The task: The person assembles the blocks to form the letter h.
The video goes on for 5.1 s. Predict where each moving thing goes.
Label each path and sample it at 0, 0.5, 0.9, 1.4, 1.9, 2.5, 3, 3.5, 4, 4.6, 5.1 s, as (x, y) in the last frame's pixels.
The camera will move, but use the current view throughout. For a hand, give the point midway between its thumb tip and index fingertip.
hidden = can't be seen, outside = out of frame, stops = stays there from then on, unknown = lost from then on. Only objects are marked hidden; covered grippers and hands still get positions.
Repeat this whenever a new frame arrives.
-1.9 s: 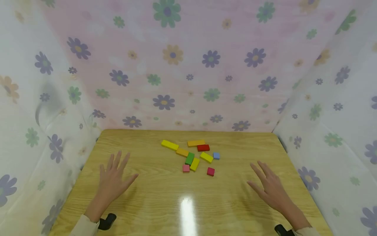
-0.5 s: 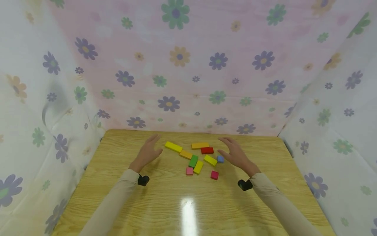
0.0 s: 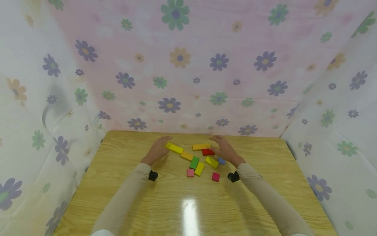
long yellow block: (174, 148) (175, 149) (175, 149) (174, 148) (172, 147) (171, 146) (169, 145) (171, 148) (170, 157) (164, 176) (163, 189)
long orange block: (201, 147) (201, 147) (199, 147) (199, 146) (200, 145) (204, 145) (210, 154) (207, 165) (204, 172) (195, 167) (189, 165)
left hand: (173, 144) (177, 147) (176, 149) (175, 150) (174, 150) (174, 149) (174, 147) (177, 151) (176, 160) (171, 180) (169, 192)
right hand: (213, 143) (205, 145) (204, 147) (204, 147) (207, 146) (210, 148) (214, 157) (211, 170) (206, 177) (197, 171) (191, 168)

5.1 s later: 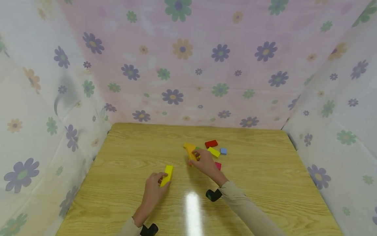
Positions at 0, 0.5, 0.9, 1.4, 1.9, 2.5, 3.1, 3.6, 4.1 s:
long yellow block: (167, 176) (165, 187) (165, 190) (165, 195) stops
long orange block: (191, 155) (181, 157) (174, 161) (168, 165) (166, 171) stops
left hand: (172, 180) (172, 190) (171, 194) (171, 199) (171, 197) (169, 194) (170, 189) stops
right hand: (194, 158) (184, 161) (177, 165) (171, 167) (165, 170) (168, 169) (169, 169) (173, 169) (182, 160)

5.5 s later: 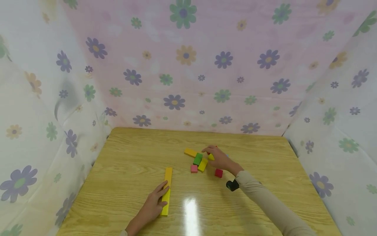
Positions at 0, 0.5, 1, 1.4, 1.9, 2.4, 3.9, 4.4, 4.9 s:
short yellow block: (212, 157) (212, 157) (216, 161) (216, 162) (213, 157) (205, 153) (182, 152) (177, 154) (172, 158)
right hand: (210, 157) (216, 161) (219, 162) (219, 164) (215, 159) (206, 154) (183, 154) (177, 156) (173, 159)

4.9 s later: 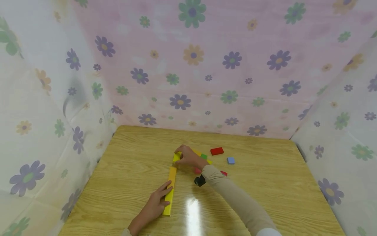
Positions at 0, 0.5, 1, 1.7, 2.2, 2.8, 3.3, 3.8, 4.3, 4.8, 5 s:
right hand: (177, 159) (175, 163) (176, 163) (188, 158) (199, 160) (209, 165) (211, 168) (210, 169) (211, 168) (210, 161) (209, 159)

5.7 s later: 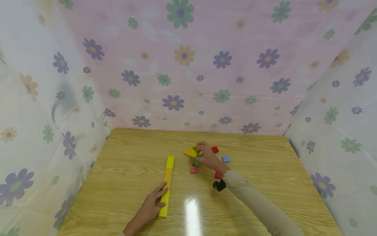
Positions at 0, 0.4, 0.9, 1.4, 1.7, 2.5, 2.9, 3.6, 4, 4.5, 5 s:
short yellow block: (196, 149) (188, 150) (177, 151) (173, 151) stops
right hand: (196, 154) (190, 151) (180, 153) (175, 152) (174, 153) (181, 150) (186, 147) (197, 145) (203, 146) (209, 148) (212, 150)

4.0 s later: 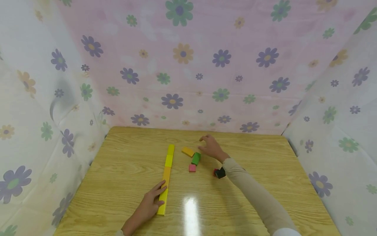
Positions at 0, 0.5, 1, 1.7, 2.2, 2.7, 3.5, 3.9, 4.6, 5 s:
red rectangular block: (211, 149) (211, 149) (210, 149) (209, 150) (211, 152) (209, 159) (202, 177) (199, 187) (197, 199) (194, 204)
right hand: (202, 145) (208, 147) (211, 149) (211, 151) (212, 153) (210, 160) (204, 178) (201, 189) (199, 201) (197, 206)

